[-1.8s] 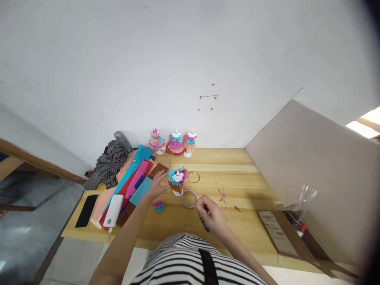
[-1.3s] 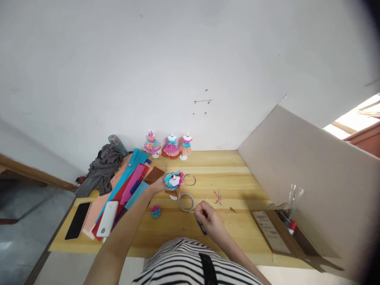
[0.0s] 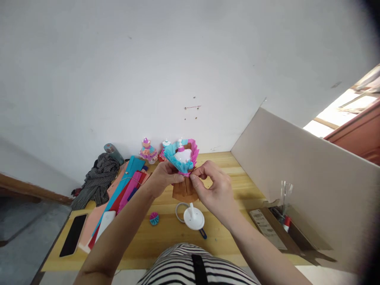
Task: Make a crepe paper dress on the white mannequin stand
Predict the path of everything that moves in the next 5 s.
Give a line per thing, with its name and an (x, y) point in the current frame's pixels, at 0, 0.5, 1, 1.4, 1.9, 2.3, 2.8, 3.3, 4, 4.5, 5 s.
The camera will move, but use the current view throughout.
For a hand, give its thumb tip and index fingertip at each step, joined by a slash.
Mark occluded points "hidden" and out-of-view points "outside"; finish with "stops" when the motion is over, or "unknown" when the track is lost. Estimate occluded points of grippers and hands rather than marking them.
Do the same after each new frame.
white mannequin stand with brown, blue and pink crepe dress: (183, 174) (182, 174) (181, 174) (181, 174) (178, 172) (177, 168) (170, 164) (155, 165) (88, 212) (122, 195) (181, 165)
blue and pink pleated paper rosette: (154, 219) (154, 219) (154, 219) (154, 219) (154, 219) (154, 219) (154, 219) (154, 219) (151, 219) (162, 197) (207, 163)
left hand: (186, 178)/(189, 170) (183, 176)/(189, 170) (184, 172)/(187, 171) (184, 173)/(185, 172) (181, 170)/(185, 167) (181, 166)/(185, 165) (171, 161)/(174, 160) (155, 162)/(157, 159) (92, 211)/(93, 207) (124, 194)/(126, 192) (186, 164)/(186, 162)
right hand: (195, 173)/(195, 182) (194, 171)/(193, 180) (192, 171)/(192, 178) (188, 170)/(196, 173) (191, 182)/(182, 175) (192, 195)/(183, 189) (192, 207)/(184, 206) (178, 213)/(167, 212) (144, 217)/(142, 210) (163, 192)/(163, 193) (210, 167)/(209, 163)

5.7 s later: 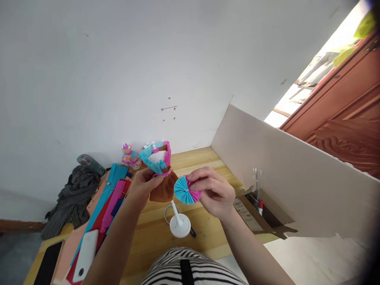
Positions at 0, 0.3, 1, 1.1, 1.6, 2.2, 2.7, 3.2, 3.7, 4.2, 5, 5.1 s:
white mannequin stand with brown, blue and pink crepe dress: (161, 176) (160, 175) (161, 177) (161, 177) (161, 177) (157, 176) (154, 172) stops
blue and pink pleated paper rosette: (187, 190) (183, 193) (167, 180) (167, 180) (164, 183) (169, 182) (162, 189) (157, 186) (160, 184) (159, 185) (164, 180) (162, 180)
left hand: (165, 175)/(167, 170) (165, 176)/(167, 171) (168, 181)/(170, 174) (167, 180)/(171, 174) (166, 180)/(170, 174) (162, 177)/(165, 174) (160, 174)/(163, 167) (160, 175)/(162, 168) (157, 172)/(159, 167) stops
right hand: (194, 186)/(190, 193) (190, 189)/(187, 196) (169, 181)/(175, 182) (169, 181)/(174, 182) (166, 184)/(172, 183) (175, 181)/(177, 174) (165, 189)/(172, 185) (161, 187)/(169, 188) (163, 185)/(168, 186) (163, 186)/(170, 187) (168, 181)/(172, 182) (167, 182)/(170, 181)

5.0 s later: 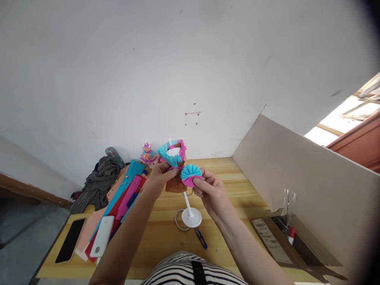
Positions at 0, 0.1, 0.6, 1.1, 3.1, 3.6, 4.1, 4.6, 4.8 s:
blue and pink pleated paper rosette: (191, 176) (190, 175) (186, 183) (178, 185) (191, 183) (188, 187) (186, 184) (185, 186) (184, 193)
right hand: (193, 178)/(195, 180) (192, 179)/(194, 179) (190, 183)/(188, 184) (181, 180)/(176, 170) (192, 191)/(191, 180) (184, 186)/(188, 186) (185, 184)/(188, 185) (183, 185)/(185, 183) (182, 193)/(182, 192)

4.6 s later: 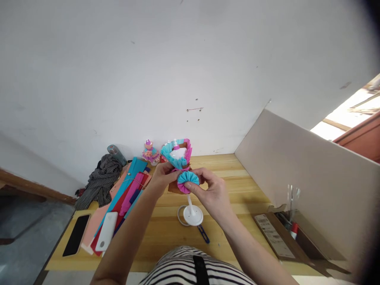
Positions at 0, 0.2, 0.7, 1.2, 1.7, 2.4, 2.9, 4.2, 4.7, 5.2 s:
blue and pink pleated paper rosette: (188, 182) (187, 189) (187, 181) (183, 182) (182, 183) (180, 184) (182, 180) (179, 182) stops
left hand: (184, 172)/(186, 167) (183, 172)/(185, 168) (184, 174)/(187, 167) (186, 175)/(187, 169) (184, 178)/(186, 172) (181, 179)/(185, 176) (177, 177)/(182, 178) (186, 182)/(184, 177) (182, 182)/(180, 180) (182, 181)/(180, 177)
right hand: (186, 182)/(187, 180) (184, 190)/(185, 189) (189, 181)/(189, 181) (187, 181)/(187, 180) (186, 180)/(186, 182) (183, 181)/(184, 184) (185, 179)/(185, 182) (186, 180)/(188, 182) (185, 181)/(183, 175) (184, 180)/(183, 172)

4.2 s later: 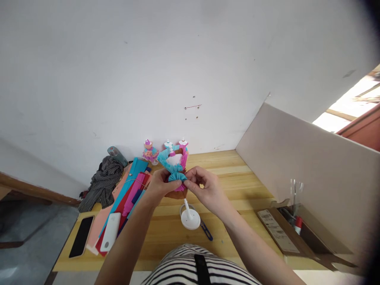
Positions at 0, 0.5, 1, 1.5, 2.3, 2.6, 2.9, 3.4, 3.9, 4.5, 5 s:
white mannequin stand with brown, blue and pink crepe dress: (176, 173) (174, 173) (173, 172) (165, 167) (164, 166) (163, 165) (166, 167) (169, 172) (171, 178) (168, 169) (170, 167)
blue and pink pleated paper rosette: (178, 181) (175, 183) (175, 181) (166, 172) (167, 170) (166, 170) (167, 173) (171, 180) (173, 187) (173, 176) (174, 175)
left hand: (184, 182)/(183, 177) (181, 182)/(179, 180) (180, 181)/(179, 177) (171, 170)/(170, 168) (169, 171)/(169, 165) (169, 170)/(169, 165) (171, 173)/(171, 167) (174, 184)/(177, 175) (165, 179)/(172, 176) (168, 171)/(173, 167) (170, 169)/(175, 165)
right hand: (185, 180)/(187, 181) (184, 181)/(182, 175) (183, 179)/(182, 171) (187, 181)/(181, 182) (172, 193)/(170, 195) (172, 195)/(171, 196) (182, 177)/(184, 178) (175, 176)/(182, 178) (179, 180)/(184, 183) (182, 186)/(180, 190) (185, 179)/(181, 181)

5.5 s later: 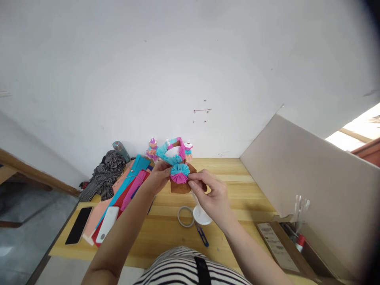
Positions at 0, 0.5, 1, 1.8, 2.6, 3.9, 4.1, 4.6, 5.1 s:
right hand: (192, 180)/(187, 181) (194, 173)/(189, 172) (186, 171)/(191, 176) (187, 172)/(190, 177) (185, 171)/(188, 175) (190, 172)/(189, 177) (190, 173)/(190, 178) (187, 176)/(190, 181) (190, 175)/(186, 179)

